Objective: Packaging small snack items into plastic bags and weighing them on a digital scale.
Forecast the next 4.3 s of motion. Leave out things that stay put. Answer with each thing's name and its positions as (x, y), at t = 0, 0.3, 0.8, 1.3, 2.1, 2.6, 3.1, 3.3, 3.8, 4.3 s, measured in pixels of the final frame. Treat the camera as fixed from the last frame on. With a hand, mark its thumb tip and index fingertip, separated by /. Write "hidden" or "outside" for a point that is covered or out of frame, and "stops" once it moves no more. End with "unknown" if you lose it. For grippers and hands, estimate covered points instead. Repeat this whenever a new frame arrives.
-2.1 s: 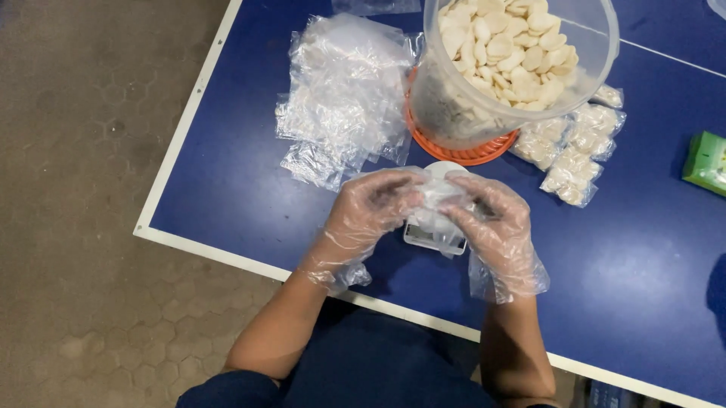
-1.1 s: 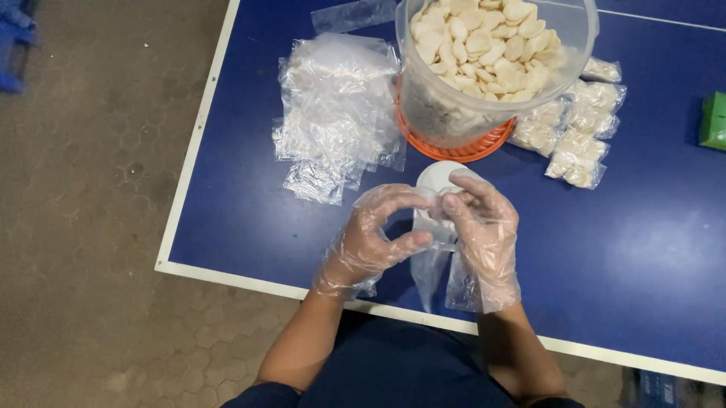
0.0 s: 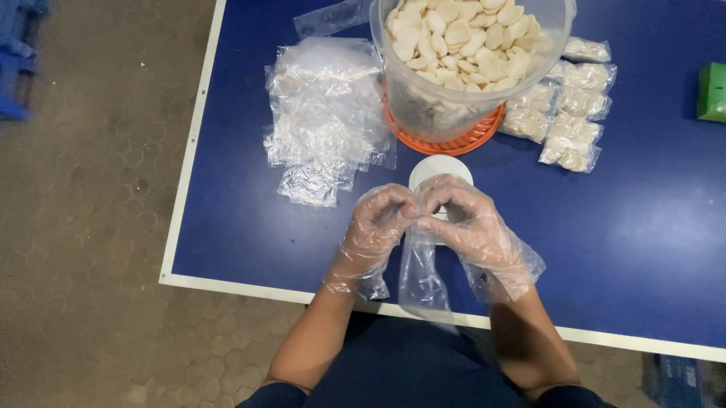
small clear plastic bag: (423, 266) (434, 277) (427, 304) (420, 294) (405, 217) (376, 177) (379, 178) (376, 180) (371, 179) (376, 183)
pale round cracker: hidden hidden hidden hidden hidden hidden hidden (423, 42) (370, 183) (374, 187)
left hand: (419, 208)/(410, 197) (426, 205)/(418, 221) (432, 203)/(425, 224) (455, 245)/(458, 230) (401, 234)/(410, 198) (385, 191)/(371, 170) (387, 191)/(368, 166) (388, 194)/(360, 173) (382, 186)/(369, 170) (384, 192)/(376, 173)
right hand: (413, 230)/(418, 209) (428, 229)/(438, 231) (449, 236)/(438, 223) (444, 291)/(428, 269) (422, 217)/(412, 210) (470, 67)/(447, 16) (459, 25)/(461, 24) (422, 53)/(421, 45) (396, 120)/(388, 112) (468, 72)/(445, 64)

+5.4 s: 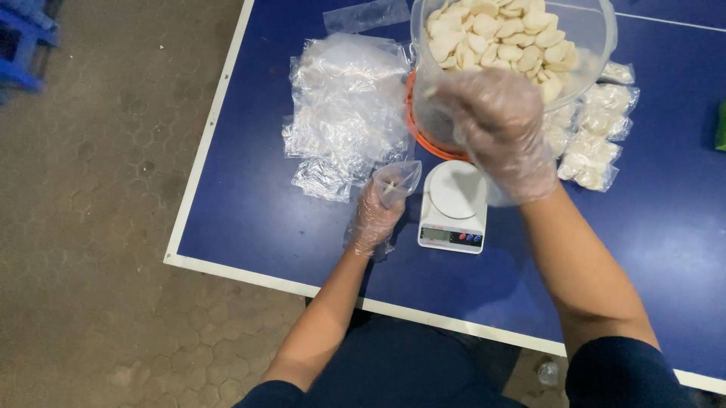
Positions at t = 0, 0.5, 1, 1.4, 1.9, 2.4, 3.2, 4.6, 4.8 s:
small clear plastic bag: (394, 184) (394, 184) (395, 186) (399, 184) (395, 177) (402, 125) (406, 127) (418, 133) (419, 135)
pale round cracker: (431, 92) (391, 186) (393, 187) hidden hidden hidden hidden hidden hidden
pale round cracker: hidden hidden hidden hidden (552, 20) (527, 206) (495, 30) hidden hidden
left hand: (402, 188)/(393, 171) (401, 194)/(394, 174) (405, 191)/(401, 174) (414, 185)/(401, 179) (406, 180)/(400, 175) (401, 123)/(389, 113) (410, 125)/(400, 112) (429, 134)/(415, 115) (418, 141)/(412, 117)
right hand: (430, 91)/(431, 88) (472, 74)/(467, 73) (474, 91)/(462, 87) (467, 86)/(465, 71) (528, 50)/(542, 31) (525, 210)/(532, 201) (491, 56)/(484, 41) (479, 98)/(477, 94) (497, 40)/(498, 14)

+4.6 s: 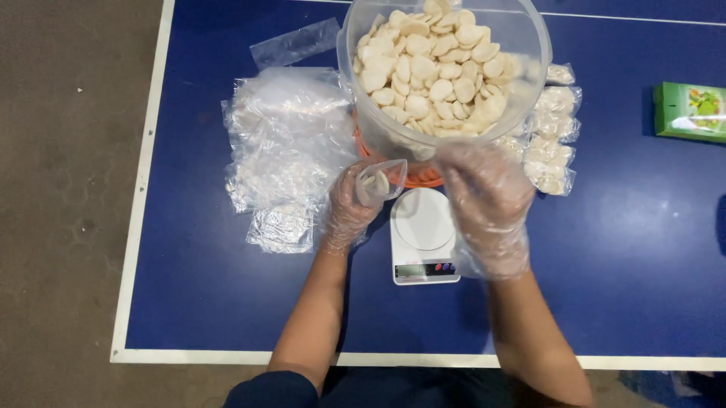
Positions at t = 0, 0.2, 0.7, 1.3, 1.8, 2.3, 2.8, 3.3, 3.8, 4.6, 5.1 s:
pale round cracker: hidden hidden hidden (425, 44) (387, 177) (368, 182) (365, 181) (367, 183) (366, 182) hidden hidden
pale round cracker: hidden hidden hidden hidden hidden hidden hidden (411, 143) (421, 113) (367, 180) (365, 180)
right hand: (440, 161)/(436, 156) (446, 87)/(443, 60) (438, 100)/(426, 89) (437, 44)/(446, 40) (413, 178)/(411, 165) (398, 98)/(370, 64) (403, 63)/(399, 65) (422, 141)/(424, 137) (436, 113)/(435, 113) (418, 131)/(398, 73) (420, 93)/(417, 88)

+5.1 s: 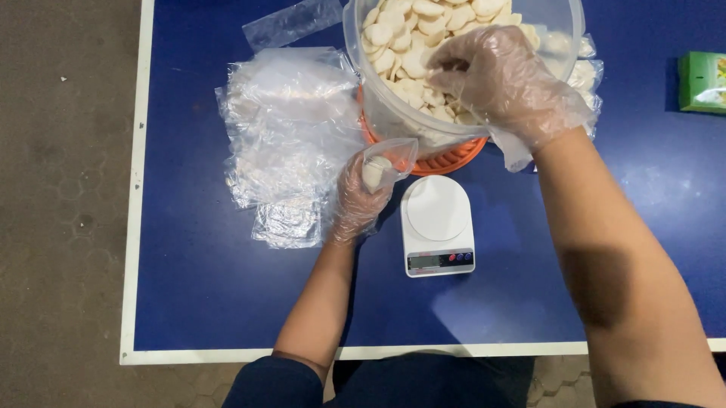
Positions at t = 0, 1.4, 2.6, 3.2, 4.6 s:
pale round cracker: hidden (459, 181) (448, 165) hidden hidden
left hand: (389, 173)/(375, 153) (394, 172)/(374, 152) (404, 175)/(392, 146) (401, 173)/(387, 146) (404, 180)/(386, 145)
right hand: (436, 76)/(432, 70) (480, 178)/(477, 166) (453, 175)/(460, 165) (463, 115)/(507, 138) (404, 167)/(406, 148)

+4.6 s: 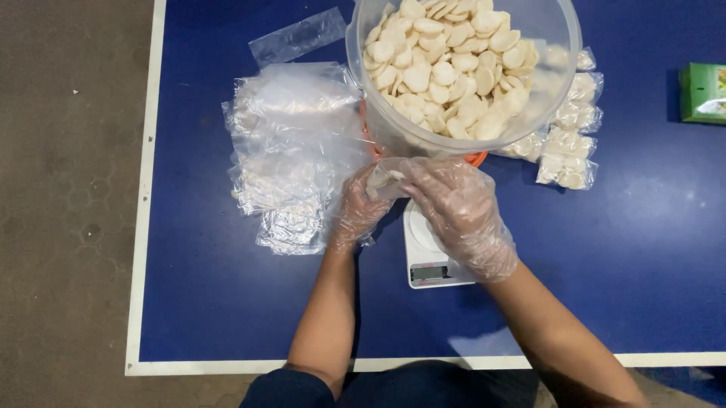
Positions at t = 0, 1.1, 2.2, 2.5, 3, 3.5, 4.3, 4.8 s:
small clear plastic bag: (387, 180) (396, 177) (388, 175) (390, 173) (387, 172) (389, 172) (466, 179) (558, 261)
left hand: (406, 191)/(389, 157) (398, 188)/(381, 172) (393, 193)/(365, 169) (387, 195)/(364, 176) (385, 195)/(366, 176) (398, 196)/(375, 168) (389, 184)/(389, 164) (501, 296)/(499, 213)
right hand: (405, 180)/(407, 162) (466, 134)/(456, 118) (433, 144)/(424, 123) (456, 102)/(455, 69) (468, 77)/(453, 58) (465, 143)/(448, 129) (482, 200)/(500, 203) (552, 260)/(570, 208)

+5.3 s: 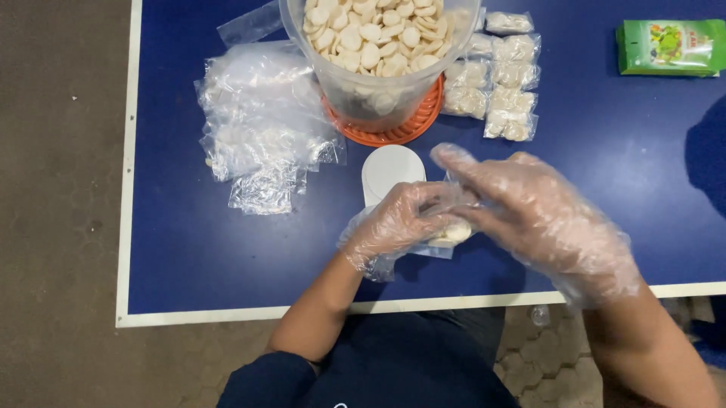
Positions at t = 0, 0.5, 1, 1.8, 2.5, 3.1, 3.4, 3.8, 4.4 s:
small clear plastic bag: (450, 218) (429, 188) (405, 211) (401, 179) (395, 176) (395, 176) (395, 176) (395, 176) (384, 177)
left hand: (459, 217)/(466, 204) (442, 186)/(440, 177) (418, 238)/(415, 196) (391, 170)/(382, 167) (339, 179)/(333, 205) (339, 177)/(327, 162) (321, 188)/(284, 160) (333, 206)/(296, 160) (332, 206)/(313, 163)
right hand: (456, 203)/(442, 146) (420, 213)/(424, 181) (415, 209)/(412, 190) (455, 186)/(452, 179) (460, 189)/(465, 212) (467, 180)/(470, 194) (479, 182)/(504, 164) (478, 188)/(497, 163) (384, 196)/(394, 179)

